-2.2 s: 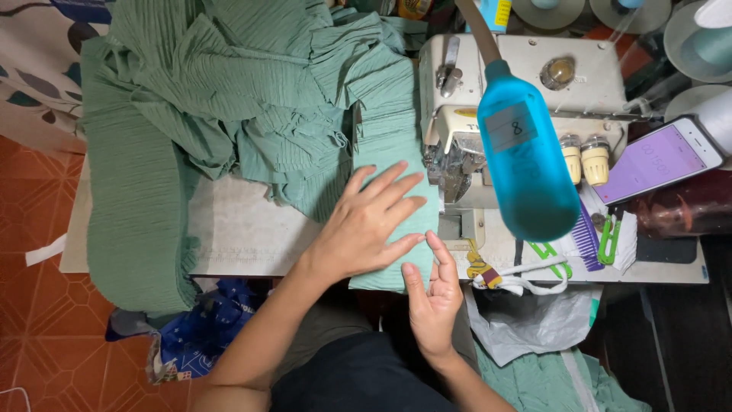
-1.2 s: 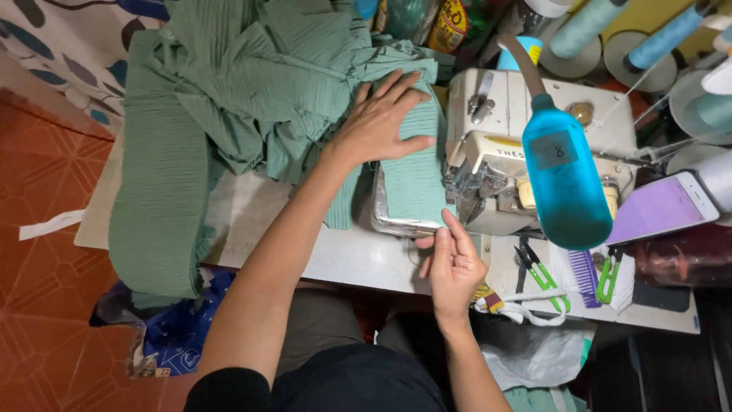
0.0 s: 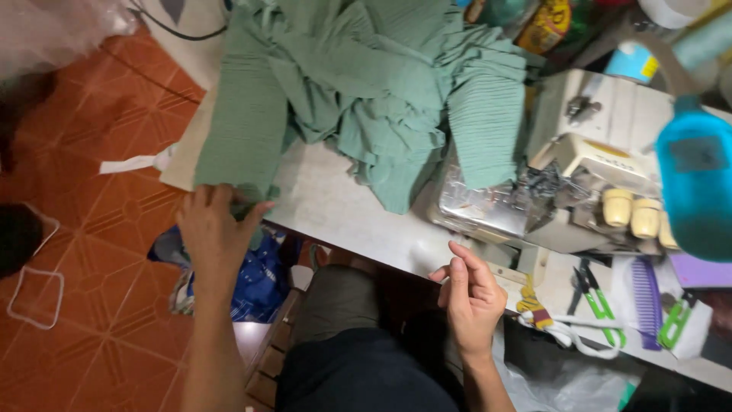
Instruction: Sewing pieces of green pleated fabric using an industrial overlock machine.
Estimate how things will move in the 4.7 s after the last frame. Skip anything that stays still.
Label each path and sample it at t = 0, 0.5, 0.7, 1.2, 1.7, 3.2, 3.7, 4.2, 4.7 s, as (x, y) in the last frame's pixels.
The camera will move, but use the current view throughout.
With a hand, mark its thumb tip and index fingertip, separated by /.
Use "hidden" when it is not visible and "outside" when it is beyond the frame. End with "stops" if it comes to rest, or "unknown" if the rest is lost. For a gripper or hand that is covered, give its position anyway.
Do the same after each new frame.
green pleated fabric strip: (245, 120) (254, 112) (296, 170) (432, 214) (462, 262) (477, 210) (475, 207) (487, 188) (494, 153)
left hand: (267, 196)/(237, 197) (279, 191)/(259, 196) (370, 271)/(355, 263) (448, 377)/(423, 354) (487, 267)/(500, 224) (513, 154)/(516, 119) (500, 127)/(511, 107) (492, 252)/(509, 228) (502, 207)/(516, 170)
right hand: (458, 260)/(453, 243) (381, 241)/(362, 226) (347, 190)/(328, 190) (454, 189)/(445, 155) (456, 304)/(456, 278) (463, 284)/(471, 261) (460, 284)/(493, 261) (474, 278)/(495, 259) (501, 239)/(515, 216)

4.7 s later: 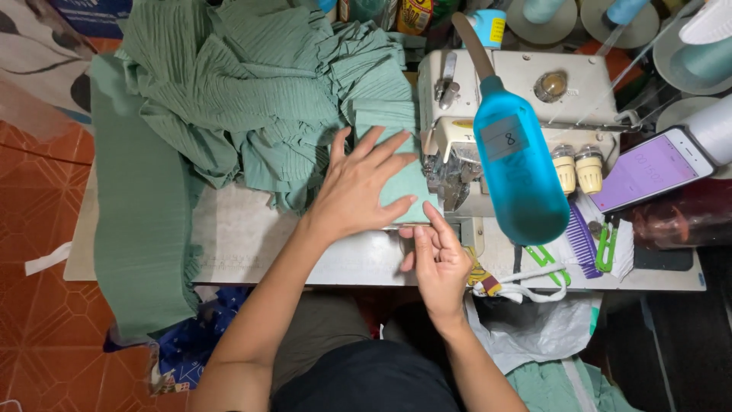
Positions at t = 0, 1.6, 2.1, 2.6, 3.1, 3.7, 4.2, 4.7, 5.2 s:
green pleated fabric strip: (391, 149) (380, 129) stops
green pleated fabric strip: (142, 204) (142, 204) (142, 204) (127, 188) (121, 206) (358, 330) (404, 246) (408, 253) (413, 249)
heap of green pleated fabric: (240, 94) (248, 112) stops
left hand: (412, 201)/(414, 161) (299, 94)/(262, 58) (220, 203)/(189, 199) (178, 286)/(156, 278) (123, 283)/(124, 274) (333, 313)/(337, 307) (415, 193)/(408, 193) (420, 192)/(397, 190) (417, 200)/(416, 203)
right hand: (421, 230)/(428, 204) outside/(439, 395) (411, 343)/(377, 352) (382, 322)/(345, 326) (331, 315)/(310, 285) (379, 320)/(366, 329) (403, 275)/(384, 262) (438, 254)/(396, 257) (410, 264)/(395, 259)

